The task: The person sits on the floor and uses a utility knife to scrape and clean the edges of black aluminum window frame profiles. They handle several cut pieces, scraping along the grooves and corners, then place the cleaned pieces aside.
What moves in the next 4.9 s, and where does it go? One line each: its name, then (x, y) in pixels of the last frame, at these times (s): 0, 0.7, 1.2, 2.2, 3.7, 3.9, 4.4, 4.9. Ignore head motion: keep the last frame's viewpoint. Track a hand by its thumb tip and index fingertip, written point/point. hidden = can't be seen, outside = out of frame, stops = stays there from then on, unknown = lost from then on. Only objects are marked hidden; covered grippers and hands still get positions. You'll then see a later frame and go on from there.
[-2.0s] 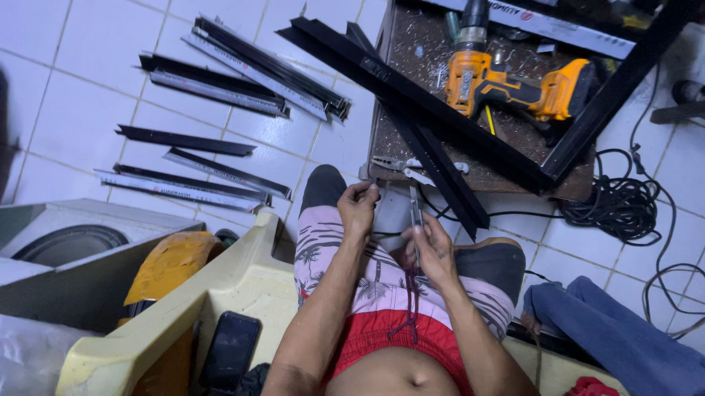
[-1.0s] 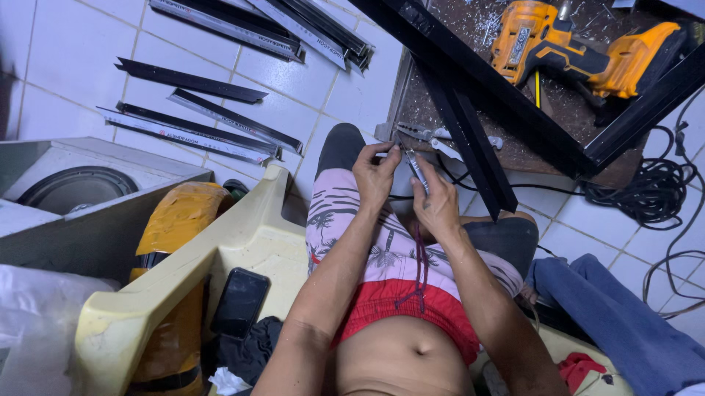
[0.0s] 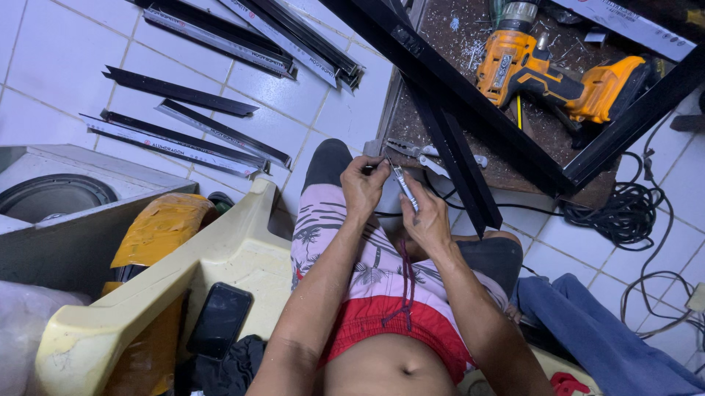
silver utility knife: (405, 188) (404, 184) (403, 195) (406, 213) (583, 233) (596, 206) (577, 205) (609, 227)
black rubber gasket strip: (372, 166) (371, 164) (371, 163) (373, 169) (377, 248) (386, 251) (418, 252) (512, 279)
left hand: (386, 163)/(381, 160) (385, 165)/(379, 162) (382, 165)/(379, 162) (382, 165)/(378, 163) (387, 249)/(391, 239) (396, 254)/(399, 248) (426, 257)/(425, 248) (536, 272)/(530, 257)
right hand: (404, 196)/(406, 173) (402, 193)/(403, 169) (403, 203)/(405, 182) (406, 214)/(408, 190) (565, 227)/(579, 219) (579, 199)/(591, 194) (569, 197)/(590, 195) (503, 293)/(495, 286)

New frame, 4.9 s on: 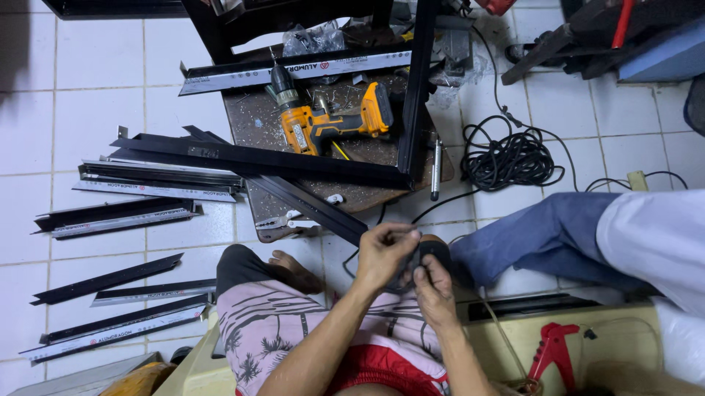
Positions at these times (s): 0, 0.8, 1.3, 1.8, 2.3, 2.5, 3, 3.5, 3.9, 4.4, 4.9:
L-shaped black aluminum frame: (418, 97) (450, 76) (347, 216) (277, 192) (302, 271) (310, 293) (399, 314) (418, 290) (389, 265) (332, 239) (293, 212)
black rubber gasket strip: (413, 253) (501, 243) (437, 213) (348, 241) (421, 188) (434, 238) (571, 285) (488, 303) (427, 316) (404, 334) (420, 351)
left hand: (415, 236)/(412, 228) (372, 157)/(359, 163) (210, 273)/(213, 270) (186, 303)/(193, 296) (152, 320)/(161, 306) (161, 311)/(172, 296) (239, 295)/(241, 256) (300, 192)/(299, 173) (222, 183)/(288, 161) (360, 254)/(324, 227) (319, 221)/(304, 207)
right hand: (419, 269)/(413, 267) (498, 235)/(491, 229) (426, 214)/(415, 196) (342, 234)/(331, 219) (433, 196)/(401, 164) (442, 220)/(421, 199) (570, 280)/(535, 252) (589, 314)/(565, 287) (523, 334)/(502, 309) (396, 328)/(402, 309) (430, 372)/(422, 355)

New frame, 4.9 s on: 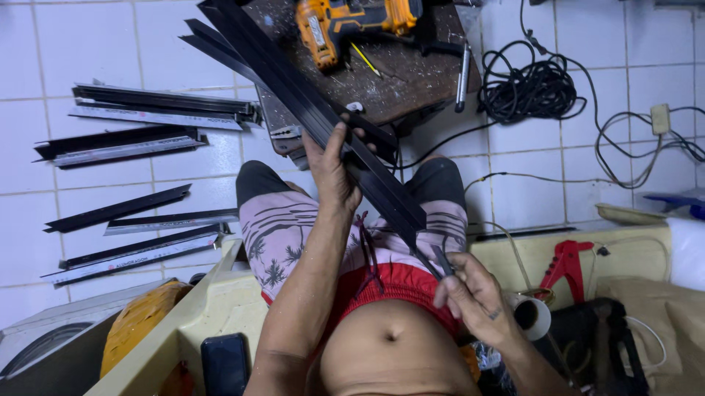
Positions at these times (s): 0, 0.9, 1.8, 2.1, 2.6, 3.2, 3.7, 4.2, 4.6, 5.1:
L-shaped black aluminum frame: (314, 116) (326, 126) (327, 125) (332, 128) (334, 128) (332, 128) (321, 114) (315, 101) (320, 103) (323, 100)
black rubber gasket strip: (441, 262) (432, 267) (422, 273) (415, 268) (407, 267) (419, 261) (404, 236) (412, 240) (403, 237) (405, 226)
left hand: (342, 124)/(324, 112) (342, 129)/(330, 119) (340, 129)/(330, 114) (341, 130)/(331, 116) (336, 133)/(330, 115) (342, 125)/(332, 115) (337, 112)/(327, 109) (337, 109)/(326, 105) (312, 107)/(337, 101) (305, 107)/(335, 102)
right hand: (451, 280)/(442, 266) (443, 275)/(433, 265) (431, 281)/(421, 275) (419, 275)/(411, 264) (404, 274)/(404, 270) (433, 270)/(434, 263) (413, 237)/(416, 240) (426, 256)/(427, 254) (396, 252)/(414, 233) (412, 240)/(414, 234)

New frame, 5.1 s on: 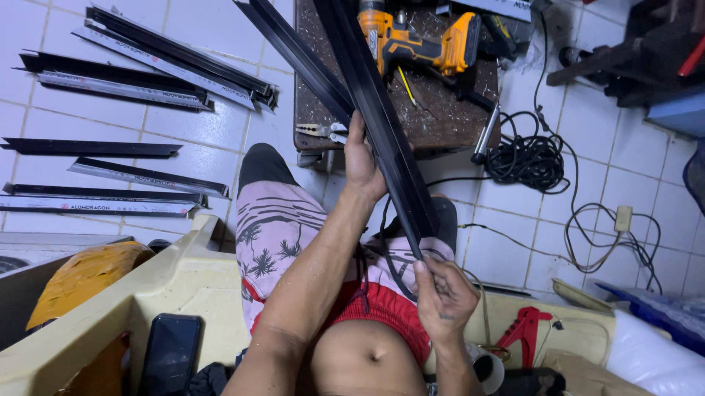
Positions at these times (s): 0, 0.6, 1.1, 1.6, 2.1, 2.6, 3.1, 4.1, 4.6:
L-shaped black aluminum frame: (374, 108) (373, 95) (377, 92) (380, 102) (388, 105) (383, 100) (376, 89) (385, 103) (382, 94)
black rubber gasket strip: (416, 251) (420, 250) (420, 253) (424, 270) (424, 246) (430, 259) (423, 257) stops
left hand: (355, 109)/(386, 114) (357, 104)/(389, 112) (357, 100)/(392, 105) (362, 101)/(397, 110) stops
right hand: (420, 266)/(424, 260) (424, 268)/(428, 261) (426, 278)/(431, 271) (421, 281)/(437, 267) (426, 256)/(426, 254) (437, 286)/(441, 281) (423, 273)/(433, 259) (430, 270)/(433, 267) (418, 271)/(429, 256)

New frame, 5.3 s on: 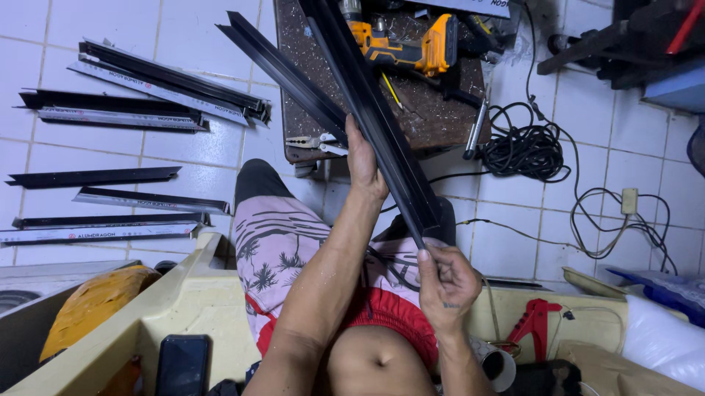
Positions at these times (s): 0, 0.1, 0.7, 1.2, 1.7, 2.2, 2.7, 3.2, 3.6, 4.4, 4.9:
black rubber gasket strip: (419, 242) (415, 234) (425, 250) (424, 258) (421, 240) (426, 248) (425, 245) (427, 250) (431, 254) (436, 257) (436, 248)
left hand: (349, 112)/(383, 114) (349, 112)/(385, 116) (351, 111)/(385, 113) (354, 110)/(384, 114) (355, 114)/(390, 119) (361, 116)/(392, 121) (354, 113)/(389, 118) (356, 112)/(387, 114) (354, 107)/(386, 109) (357, 105)/(392, 111) (364, 110)/(397, 117)
right hand: (424, 252)/(425, 248) (419, 246)/(420, 244) (432, 268)/(438, 261) (429, 274)/(434, 265) (421, 254)/(428, 241) (439, 263)/(439, 261) (436, 260)/(438, 258) (422, 260)/(431, 248) (443, 276)/(444, 268) (439, 267)/(441, 258) (439, 254)/(445, 251)

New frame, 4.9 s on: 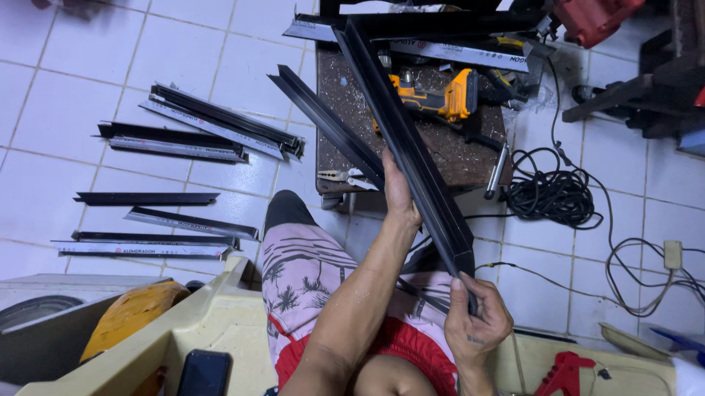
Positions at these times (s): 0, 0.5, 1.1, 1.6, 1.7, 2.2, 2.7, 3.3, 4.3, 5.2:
black rubber gasket strip: (455, 275) (453, 270) (456, 274) (456, 278) (456, 274) (438, 278) (423, 274) (421, 270) (416, 262) (417, 264)
left hand: (389, 144)/(419, 151) (388, 142)/(419, 148) (389, 144)/(421, 151) (388, 145)/(419, 152) (387, 147)/(419, 155) (399, 165)/(424, 175) (417, 241)/(405, 215) (417, 235)/(409, 218) (409, 215)/(405, 202) (417, 251)/(411, 195)
right hand: (457, 281)/(464, 278) (454, 277)/(460, 275) (459, 287)/(463, 281) (461, 290)/(464, 283) (462, 290)/(463, 283) (442, 289)/(443, 281) (427, 286)/(430, 277) (426, 283)/(429, 276) (422, 282)/(425, 277) (417, 278)/(418, 274)

